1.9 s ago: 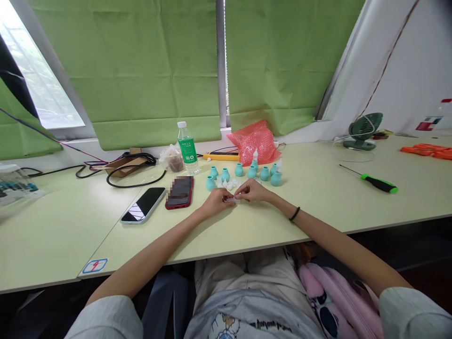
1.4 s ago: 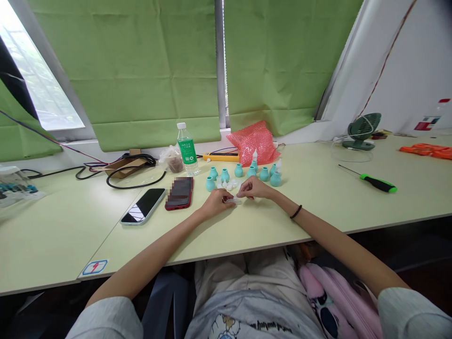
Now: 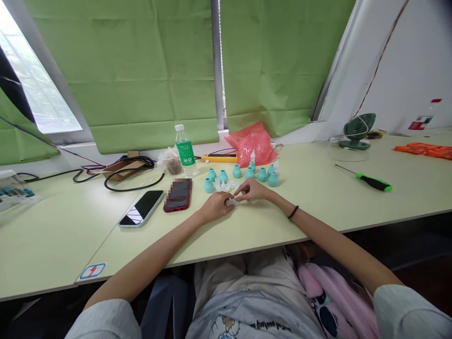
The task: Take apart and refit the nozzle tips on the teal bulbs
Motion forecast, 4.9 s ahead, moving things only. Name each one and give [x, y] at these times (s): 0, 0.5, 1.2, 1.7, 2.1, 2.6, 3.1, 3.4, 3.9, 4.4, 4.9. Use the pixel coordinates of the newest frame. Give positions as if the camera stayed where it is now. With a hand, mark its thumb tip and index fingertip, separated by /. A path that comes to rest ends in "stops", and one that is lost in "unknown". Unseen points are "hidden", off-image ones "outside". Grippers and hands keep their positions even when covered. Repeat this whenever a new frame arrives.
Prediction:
teal rubber bulb: [249, 173] [249, 174] [239, 185] [239, 198] [238, 199] [225, 192] [222, 197] [222, 197] [227, 200] [231, 201] [223, 194]
white nozzle tip: [230, 202] [231, 203] [228, 201] [229, 190] [231, 189] [237, 182] [233, 195] [234, 196] [234, 199] [236, 201] [229, 191]
left hand: [233, 206]/[235, 200] [234, 207]/[236, 201] [230, 205]/[235, 199] [232, 194]/[230, 189] [238, 200]/[234, 188] [228, 194]/[229, 190] [229, 201]/[226, 199] [229, 201]/[226, 199] [229, 203]/[225, 201] [231, 204]/[227, 203] [231, 195]/[228, 187]
right hand: [238, 199]/[235, 194] [246, 178]/[246, 165] [244, 182]/[239, 177] [235, 195]/[230, 187] [233, 190]/[231, 187] [240, 184]/[238, 180] [238, 198]/[232, 192] [236, 198]/[235, 201] [236, 198]/[237, 203] [236, 199]/[237, 205] [244, 179]/[245, 183]

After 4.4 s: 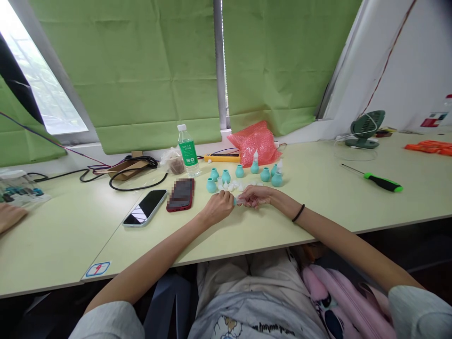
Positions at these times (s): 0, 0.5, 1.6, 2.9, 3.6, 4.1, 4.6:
teal rubber bulb: [234, 202] [225, 195] [227, 200] hidden hidden [233, 186] [255, 182]
white nozzle tip: [239, 202] [231, 191] [235, 197] [237, 199] [237, 198] [243, 176] hidden
translucent nozzle cap: hidden hidden [242, 194] [242, 197] [242, 196] [246, 172] hidden
left hand: [233, 204]/[229, 203] [234, 195]/[230, 187] [237, 201]/[233, 198] [238, 203]/[232, 202] [237, 202]/[231, 201] [237, 194]/[232, 179] [229, 202]/[230, 199]
right hand: [239, 199]/[239, 205] [247, 179]/[248, 183] [245, 200]/[237, 191] [245, 202]/[240, 198] [243, 200]/[240, 197] [243, 174]/[243, 174] unknown

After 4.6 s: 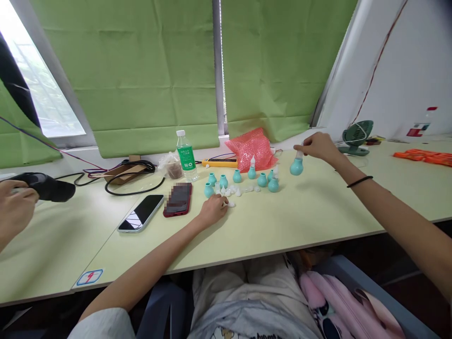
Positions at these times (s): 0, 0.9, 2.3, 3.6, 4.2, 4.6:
teal rubber bulb: [252, 187] [288, 180] stops
left hand: [227, 208]/[228, 205] [225, 203]/[225, 202] [226, 209]/[225, 204] [227, 204]/[228, 202] [223, 199]/[227, 196] [218, 193]/[222, 191]

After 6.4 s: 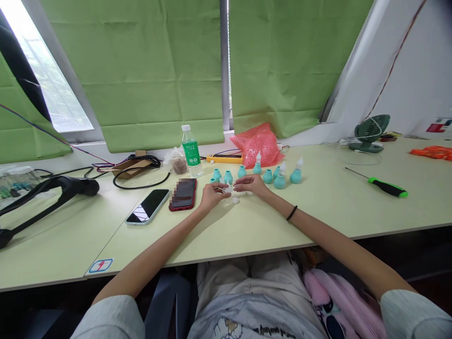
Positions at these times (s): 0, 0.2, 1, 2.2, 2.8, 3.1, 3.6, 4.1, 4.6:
white nozzle tip: [228, 189] [230, 190] [231, 192] [230, 192] [230, 191] [232, 193] [232, 191] [252, 174] [247, 177]
left hand: [232, 194]/[230, 188] [233, 195]/[230, 190] [234, 196]/[232, 190] [230, 190]/[232, 192] [229, 188]/[231, 192] [231, 190]/[233, 193] [230, 188]/[233, 192] [227, 185]/[230, 183] [229, 188]/[228, 183]
right hand: [237, 188]/[235, 184] [237, 188]/[235, 184] [235, 189]/[233, 186] [236, 189]/[230, 187] [236, 192]/[229, 188] [236, 194]/[229, 188] [237, 191]/[230, 186] [247, 176]/[246, 174] [242, 193]/[238, 184]

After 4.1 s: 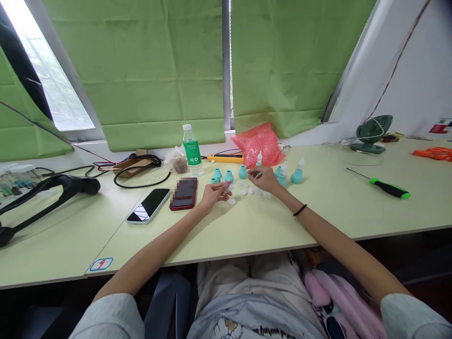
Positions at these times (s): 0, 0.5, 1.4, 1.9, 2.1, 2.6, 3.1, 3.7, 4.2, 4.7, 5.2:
teal rubber bulb: [214, 181] [214, 181] [217, 185] [219, 187] [222, 189] [228, 192] [228, 191] [227, 194] [229, 196] [234, 197] [227, 197]
white nozzle tip: [253, 174] [248, 177] [238, 183] [239, 184] [240, 184] [238, 185] [238, 187] [236, 189] [239, 196] [241, 198] [235, 197]
left hand: [228, 185]/[231, 183] [230, 188]/[229, 183] [219, 189]/[225, 177] [221, 191]/[225, 184] [224, 193]/[228, 186] [233, 194]/[233, 187] [233, 192]/[232, 185] [235, 195]/[231, 189] [237, 200]/[233, 192] [237, 202]/[232, 196] [237, 202]/[231, 198]
right hand: [248, 176]/[246, 174] [242, 193]/[239, 184] [236, 187]/[236, 186] [237, 187]/[236, 184] [238, 187]/[238, 183] [237, 189]/[237, 186] [237, 188]/[237, 185] [239, 190]/[235, 191] [240, 192]/[241, 198] [238, 194]/[242, 198] [234, 193]/[237, 198]

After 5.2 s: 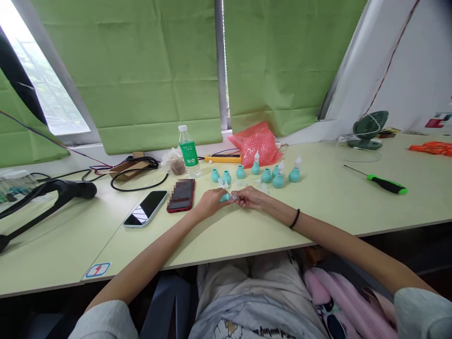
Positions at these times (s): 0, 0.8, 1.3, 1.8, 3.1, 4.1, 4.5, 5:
teal rubber bulb: [225, 198] [221, 191] [219, 192] [222, 195] [222, 202] [224, 200] [222, 199] [257, 198]
white nozzle tip: [233, 198] [229, 184] [225, 188] [230, 190] [232, 198] [232, 196] [229, 195] [262, 183]
translucent nozzle cap: [230, 201] [230, 201] [234, 200] [235, 186] [237, 196] [236, 193] [233, 192] [264, 176]
left hand: [234, 202]/[229, 198] [230, 190]/[229, 183] [228, 189]/[226, 191] [232, 194]/[230, 195] [233, 199]/[226, 211] [236, 198]/[237, 198] [234, 197]/[234, 196] [232, 192]/[237, 196]
right hand: [232, 194]/[235, 199] [238, 179]/[233, 188] [235, 202]/[231, 199] [237, 191]/[236, 182] [240, 200]/[235, 193] [238, 192]/[235, 188] [236, 191]/[233, 187] [263, 173]/[259, 172]

